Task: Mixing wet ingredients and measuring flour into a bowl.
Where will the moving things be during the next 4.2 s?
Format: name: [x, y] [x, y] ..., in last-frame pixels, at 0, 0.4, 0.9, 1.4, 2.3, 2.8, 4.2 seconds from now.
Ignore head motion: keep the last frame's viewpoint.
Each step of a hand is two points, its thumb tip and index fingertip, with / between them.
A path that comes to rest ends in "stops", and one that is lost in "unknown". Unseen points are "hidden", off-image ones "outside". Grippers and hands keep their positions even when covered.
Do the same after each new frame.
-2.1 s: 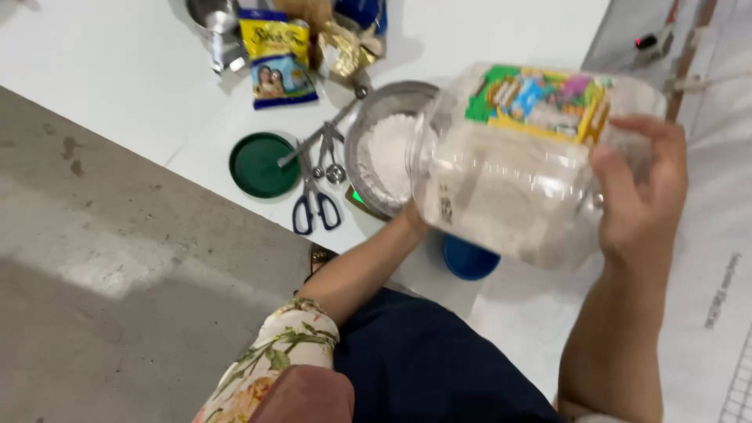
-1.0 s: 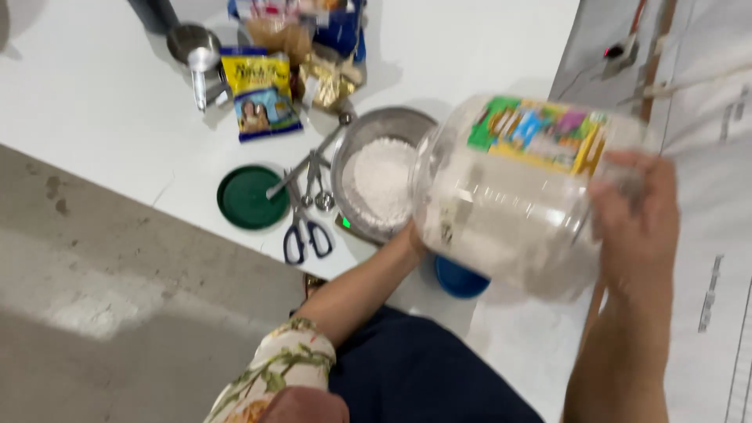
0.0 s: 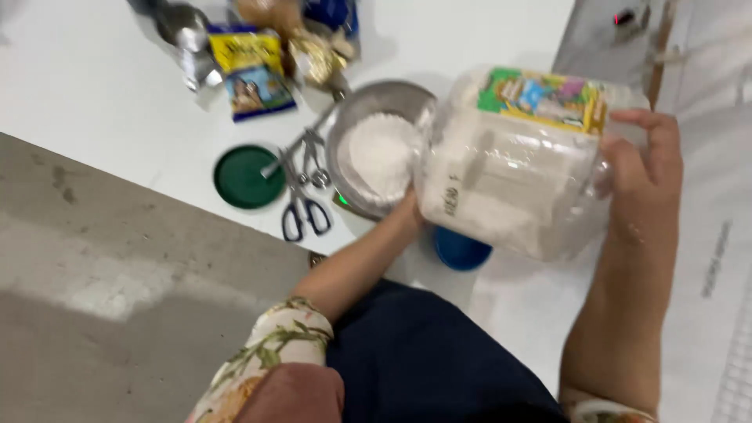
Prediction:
large clear plastic jar of bread flour: [529, 162] [529, 154] [511, 170] [515, 165] [510, 171] [507, 191] [498, 176]
left hand: [450, 157]/[483, 165] [445, 161]/[477, 168] [452, 158]/[478, 157] [439, 164]/[466, 162] [431, 168]/[453, 163] [423, 171]/[447, 169] [407, 158]/[425, 153]
right hand: [595, 164]/[607, 137] [592, 147]/[603, 121] [590, 148]/[598, 125] [577, 132]/[584, 112] [589, 165]/[594, 141] [588, 171]/[593, 149] [601, 164]/[604, 152]

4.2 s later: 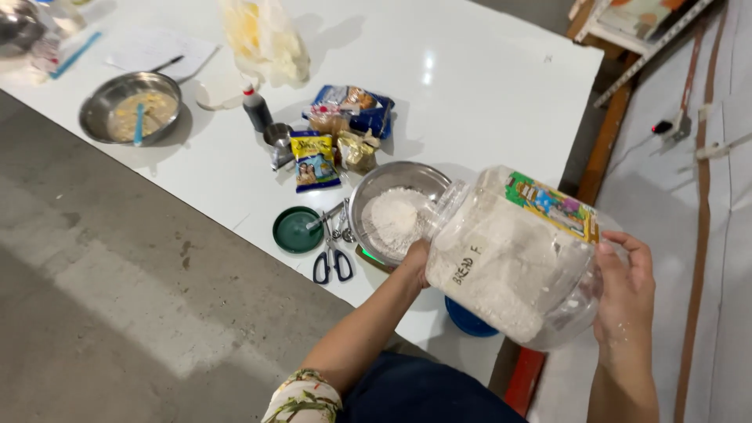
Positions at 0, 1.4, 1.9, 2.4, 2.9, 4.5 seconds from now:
large clear plastic jar of bread flour: [519, 256] [519, 257] [528, 262] [533, 260] [524, 266] [441, 250]
left hand: [441, 238]/[458, 235] [433, 236]/[451, 232] [438, 251]/[451, 249] [446, 248]/[459, 241] [438, 247]/[451, 246] [374, 212]/[391, 216]
right hand: [603, 245]/[608, 236] [612, 245]/[611, 235] [621, 254]/[611, 244] [624, 261]/[612, 246] [626, 262]/[615, 251] [513, 261]/[516, 247]

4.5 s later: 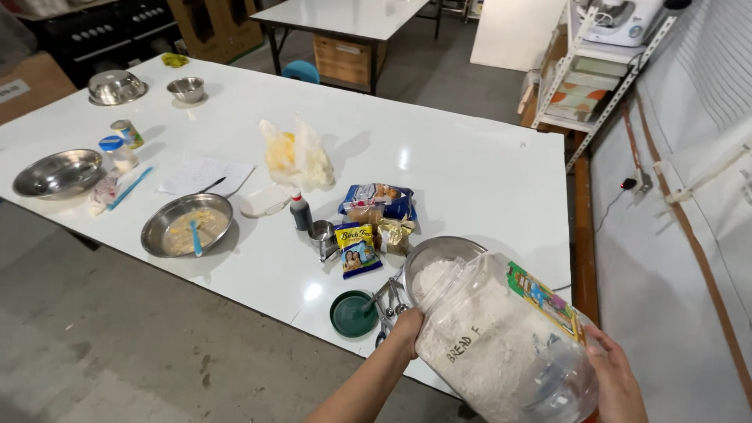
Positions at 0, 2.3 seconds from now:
left hand: [427, 307]/[443, 309] [462, 334]/[468, 328]

